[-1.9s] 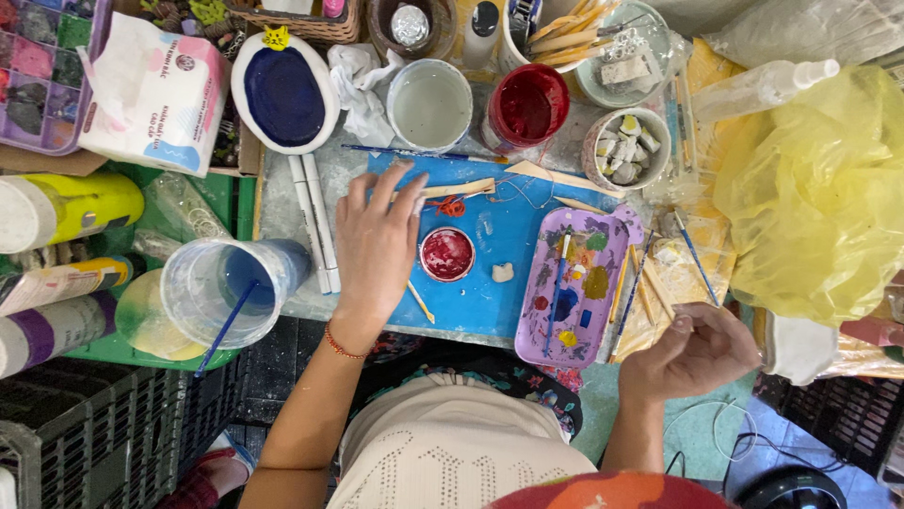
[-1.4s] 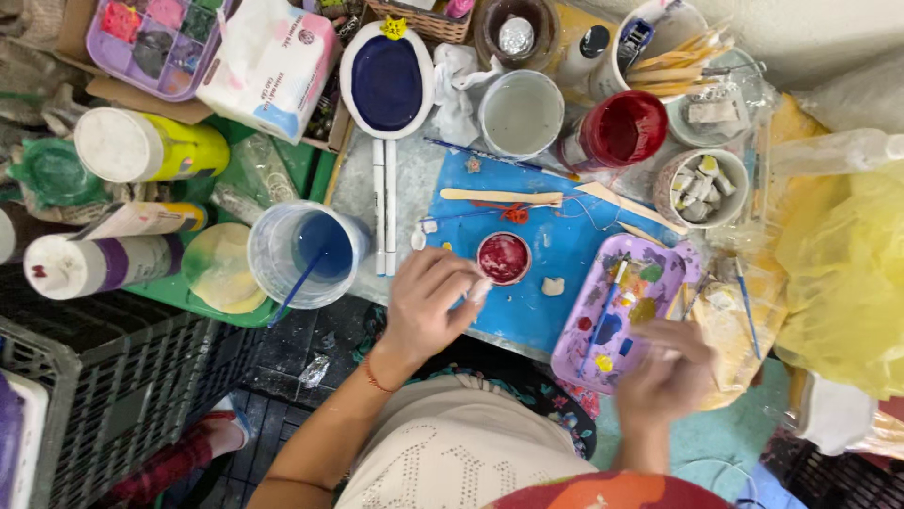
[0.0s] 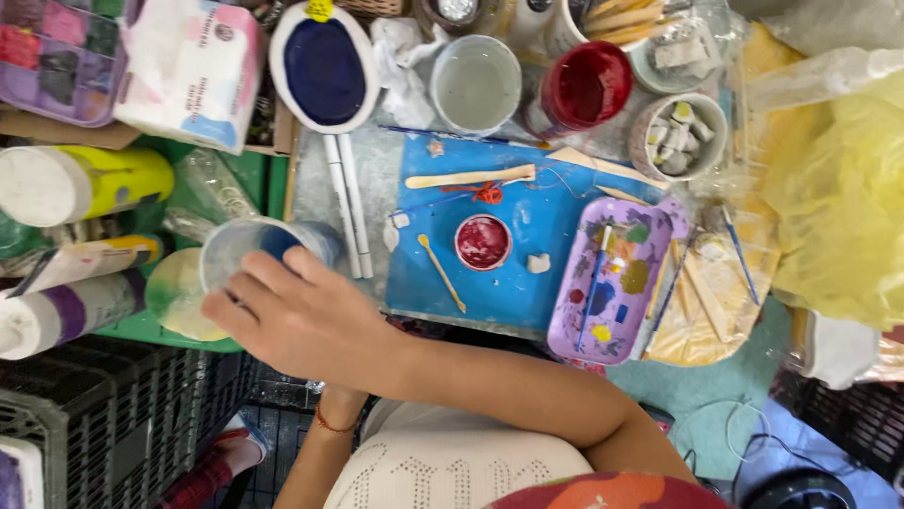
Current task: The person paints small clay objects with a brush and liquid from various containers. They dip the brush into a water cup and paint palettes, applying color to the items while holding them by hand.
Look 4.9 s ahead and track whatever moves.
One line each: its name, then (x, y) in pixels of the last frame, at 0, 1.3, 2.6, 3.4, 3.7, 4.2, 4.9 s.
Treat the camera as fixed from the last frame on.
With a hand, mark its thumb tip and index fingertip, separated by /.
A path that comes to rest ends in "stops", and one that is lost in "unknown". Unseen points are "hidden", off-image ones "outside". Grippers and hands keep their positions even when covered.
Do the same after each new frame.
paint-speckled blue flat brush: (661, 307) (661, 307) hidden (697, 312) (700, 367) (637, 341) (647, 326)
left hand: (376, 350)/(367, 330) (352, 343)/(356, 344) (551, 307)/(542, 305) (523, 298)/(513, 295) (545, 347)/(540, 309) (524, 349)/(526, 329) (431, 300)/(436, 295)
right hand: (242, 315)/(217, 299) (331, 358)/(303, 315) (730, 319)/(738, 325) (701, 345)/(710, 338) (710, 369)/(722, 360) (618, 344)/(636, 334) (649, 326)/(651, 320)

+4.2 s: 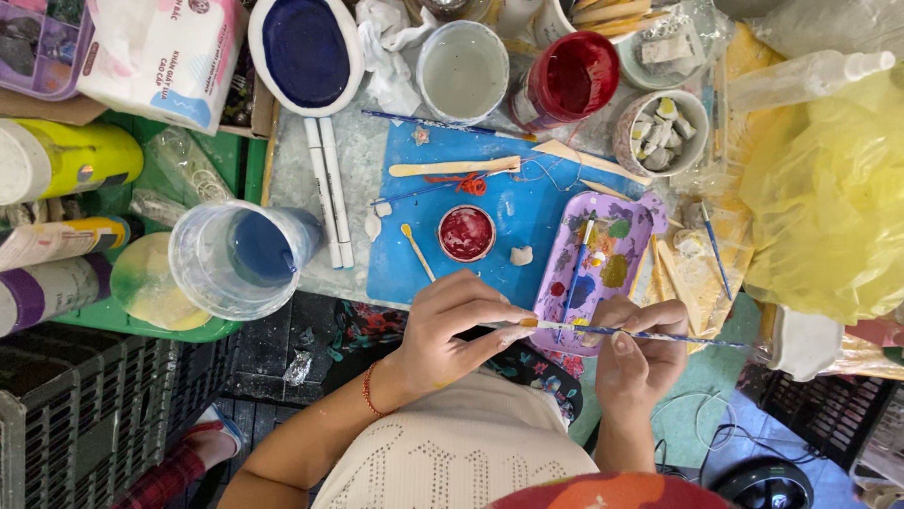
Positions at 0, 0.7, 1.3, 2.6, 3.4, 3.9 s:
paint-speckled blue flat brush: (633, 334) (628, 321) (49, 360) hidden hidden (115, 334)
crumpled white tissue: (390, 52) (390, 52) (390, 52) (371, 30) (452, 104) (407, 227)
left hand: (523, 337)/(526, 316) (427, 282)/(433, 276) (401, 265)/(388, 248) (362, 85)/(338, 20) (399, 178)/(359, 164) (371, 264)/(364, 226)
right hand: (617, 336)/(635, 326) (652, 319)/(654, 313) (237, 310)/(212, 291) (220, 327)/(178, 315) (213, 319)/(182, 307) (267, 246)/(276, 236)

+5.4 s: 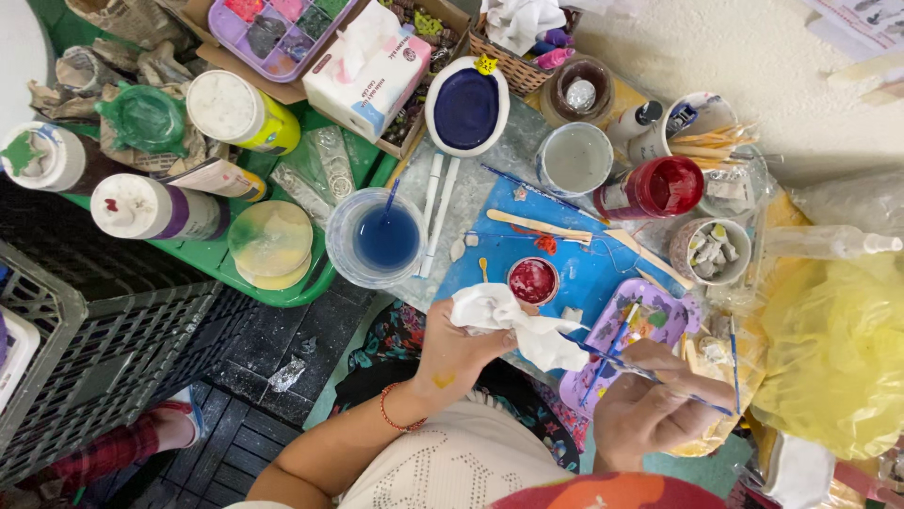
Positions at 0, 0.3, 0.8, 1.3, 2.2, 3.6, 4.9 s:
paint-speckled blue flat brush: (643, 373) (690, 393) (664, 402) (619, 426) (740, 443) (754, 439) (708, 427)
crumpled white tissue: (516, 324) (480, 300) (531, 346) (543, 345) (545, 306) (682, 243) (682, 243)
left hand: (514, 334)/(521, 311) (480, 314)/(486, 290) (535, 353)/(546, 333) (550, 350)/(552, 328) (552, 316)/(568, 295) (645, 396)/(682, 365) (623, 430)/(644, 366)
right hand: (690, 388)/(680, 381) (776, 423)/(752, 406) (721, 421)/(711, 417) (646, 447)/(652, 453) (820, 487)/(831, 466) (791, 486)/(777, 459) (696, 408)/(699, 409)

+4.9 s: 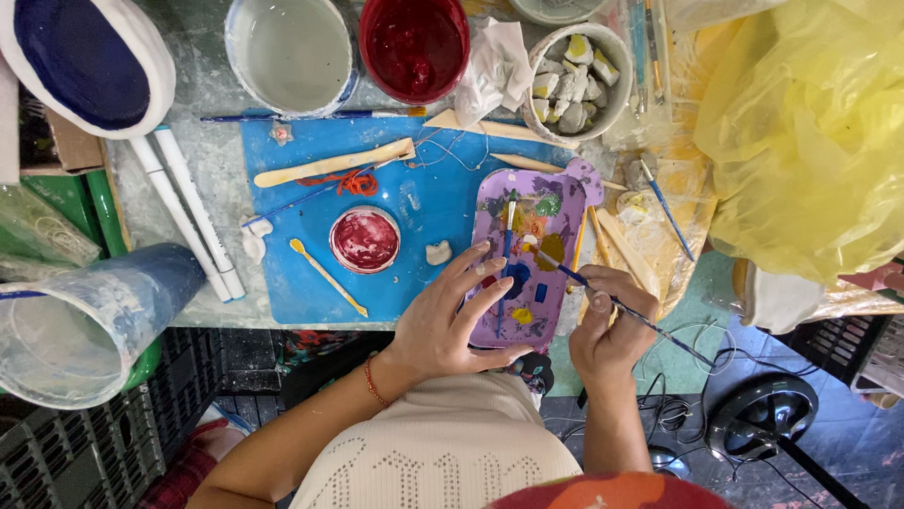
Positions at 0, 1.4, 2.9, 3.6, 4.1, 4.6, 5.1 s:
left hand: (526, 351)/(508, 280) (525, 337)/(507, 276) stops

